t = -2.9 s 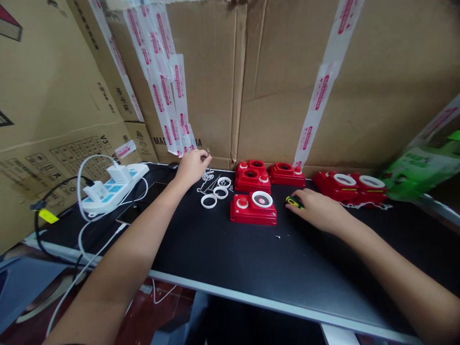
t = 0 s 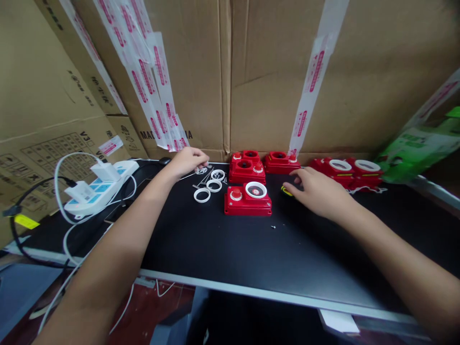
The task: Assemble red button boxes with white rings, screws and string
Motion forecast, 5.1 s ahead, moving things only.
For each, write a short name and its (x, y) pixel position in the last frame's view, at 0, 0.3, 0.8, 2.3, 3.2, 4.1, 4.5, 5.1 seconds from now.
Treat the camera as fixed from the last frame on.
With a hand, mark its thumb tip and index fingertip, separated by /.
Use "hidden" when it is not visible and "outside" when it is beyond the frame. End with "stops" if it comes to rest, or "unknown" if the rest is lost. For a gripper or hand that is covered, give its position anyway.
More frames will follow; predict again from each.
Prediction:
white string: (201, 170) (237, 167) (263, 192) (300, 184) (294, 178) (291, 178) (289, 179) (286, 182)
white plastic ring: (218, 174) (218, 174) (218, 174) (218, 174) (218, 174) (217, 163) (214, 165) (221, 166)
left hand: (208, 160)/(207, 166) (233, 154)/(232, 157) (268, 189)/(260, 189) (221, 175)/(223, 177) (213, 178)/(211, 183) (213, 167)/(213, 167) (213, 167)/(213, 167) (216, 167)/(218, 167)
right hand: (284, 183)/(291, 180) (287, 179)/(281, 170) (266, 194)/(265, 191) (321, 153)/(328, 151) (313, 159)/(318, 152) (311, 159)/(314, 154) (303, 162)/(305, 159) (300, 164)/(301, 162)

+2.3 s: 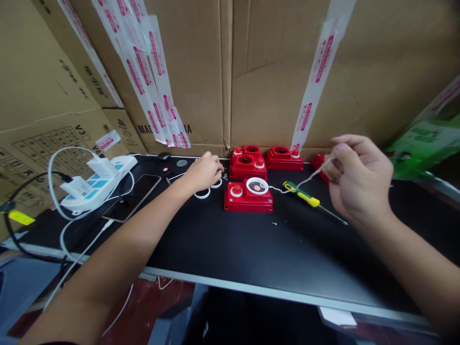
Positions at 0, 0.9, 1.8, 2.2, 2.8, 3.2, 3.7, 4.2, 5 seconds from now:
white string: (304, 180) (297, 174) (295, 174) (292, 174) stops
white plastic ring: (217, 170) (217, 170) (217, 158) (214, 161) (221, 162) stops
left hand: (221, 170)/(223, 172) (213, 174)/(211, 179) (213, 162)/(213, 162) (213, 162)/(213, 163) (217, 162)/(219, 163) (214, 162)/(216, 165) (215, 162)/(217, 163) (214, 165)/(216, 165) (217, 170)/(217, 172)
right hand: (327, 147)/(335, 145) (319, 154)/(324, 146) (316, 154)/(319, 149) (307, 157)/(309, 153) (304, 159)/(306, 156) stops

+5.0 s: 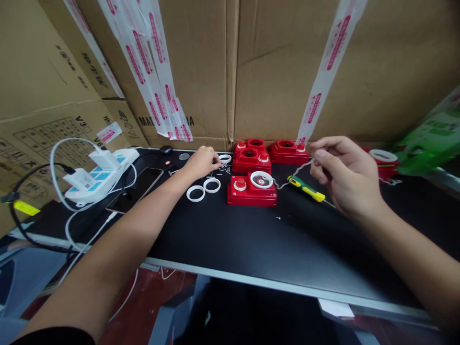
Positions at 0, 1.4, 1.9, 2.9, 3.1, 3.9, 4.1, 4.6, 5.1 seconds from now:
white string: (296, 171) (276, 172) (279, 193) (276, 189) (276, 191) (281, 193) (276, 194) stops
small metal screw: hidden (258, 180) (270, 181) (274, 182) (275, 183) (277, 184) stops
left hand: (220, 164)/(220, 166) (268, 169)/(255, 174) (275, 181)/(258, 177) (278, 190)/(268, 181) (278, 185)/(270, 178) (289, 194)/(276, 185) (288, 194)/(276, 184) (287, 192)/(275, 183) (285, 196)/(276, 181)
right hand: (311, 153)/(313, 148) (299, 161)/(299, 160) (275, 187)/(281, 177) (275, 186)/(278, 184) (275, 182)/(277, 184) (274, 188)/(276, 188) (277, 189)/(282, 188) (281, 187)/(280, 185) (281, 190)/(282, 185)

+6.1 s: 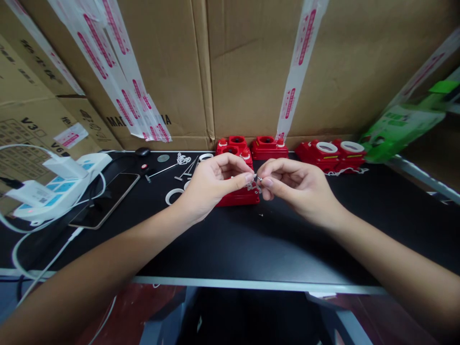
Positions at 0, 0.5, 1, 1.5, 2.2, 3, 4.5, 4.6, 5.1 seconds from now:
small metal screw: (257, 179) (258, 179) (260, 180) (261, 181) (268, 183) (259, 186) (257, 183) stops
left hand: (261, 179)/(249, 173) (262, 181)/(250, 174) (263, 183)/(254, 175) (262, 186)/(255, 173) (264, 194)/(252, 171) (262, 191)/(252, 171) (264, 187)/(253, 179) (263, 187)/(252, 179) (262, 191)/(252, 178)
right hand: (259, 181)/(262, 182) (259, 186)/(263, 185) (259, 185)/(263, 184) (260, 184)/(263, 183) (267, 183)/(269, 186) (258, 192)/(262, 190) (257, 190)/(261, 188) (258, 191)/(261, 189) (262, 191)/(265, 188)

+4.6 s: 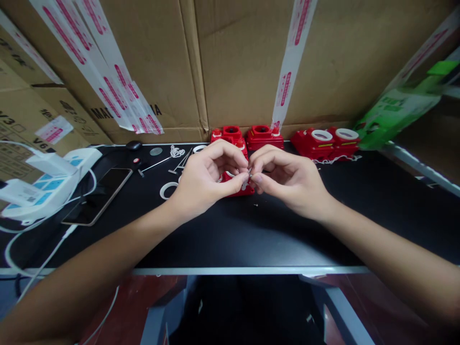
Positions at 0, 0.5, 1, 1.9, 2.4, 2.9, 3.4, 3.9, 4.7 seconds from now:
white string: (246, 182) (252, 179) (252, 181) (253, 185) (258, 186) (257, 183) (258, 187) stops
small metal screw: (250, 173) (253, 172) (254, 174) (254, 176) (257, 179) (256, 176) (258, 180) stops
left hand: (256, 177)/(245, 170) (255, 181)/(245, 169) (250, 178)/(250, 178) (248, 185)/(250, 182) (255, 187)/(255, 177) (257, 184)/(256, 180) (254, 187)/(256, 183) (256, 191)/(256, 187) (256, 191)/(253, 184)
right hand: (250, 181)/(254, 179) (255, 181)/(258, 178) (253, 188)/(258, 180) (254, 184)/(257, 183) (262, 185)/(258, 179) (262, 181)/(258, 181) (256, 188)/(262, 184) (257, 190)/(265, 192) (261, 193)/(267, 187)

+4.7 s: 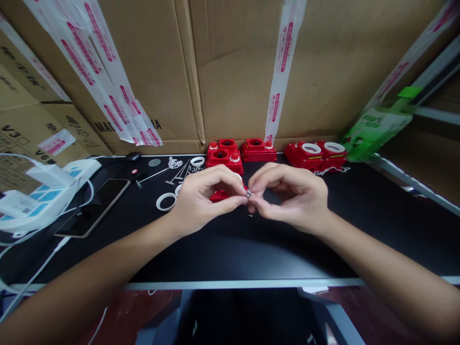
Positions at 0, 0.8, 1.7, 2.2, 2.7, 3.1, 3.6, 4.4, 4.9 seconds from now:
right hand: (251, 204)/(256, 199) (250, 201)/(254, 204) (251, 203)/(252, 203) (250, 196)/(250, 195) (252, 189)/(250, 193) (251, 192)/(250, 192) (248, 198)/(252, 197) stops

